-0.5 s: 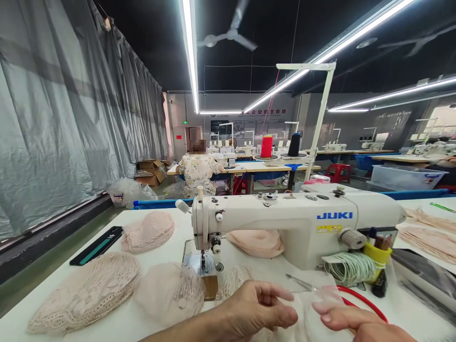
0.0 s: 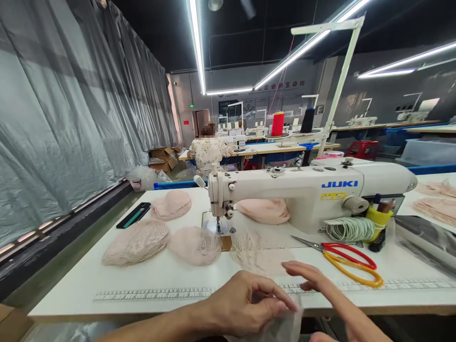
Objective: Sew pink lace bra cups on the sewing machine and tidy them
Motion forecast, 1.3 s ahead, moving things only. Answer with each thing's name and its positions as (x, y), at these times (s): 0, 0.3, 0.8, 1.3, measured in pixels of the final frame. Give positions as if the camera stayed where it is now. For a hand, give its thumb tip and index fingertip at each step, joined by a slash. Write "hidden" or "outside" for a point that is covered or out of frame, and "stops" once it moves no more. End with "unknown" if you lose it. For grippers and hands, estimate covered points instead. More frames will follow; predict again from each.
sheer pale pink mesh piece: (284, 323) (261, 337) (261, 339) (259, 260)
left hand: (286, 305)/(296, 315) (248, 315)/(257, 312) (238, 328)/(257, 332) (245, 250)/(249, 255)

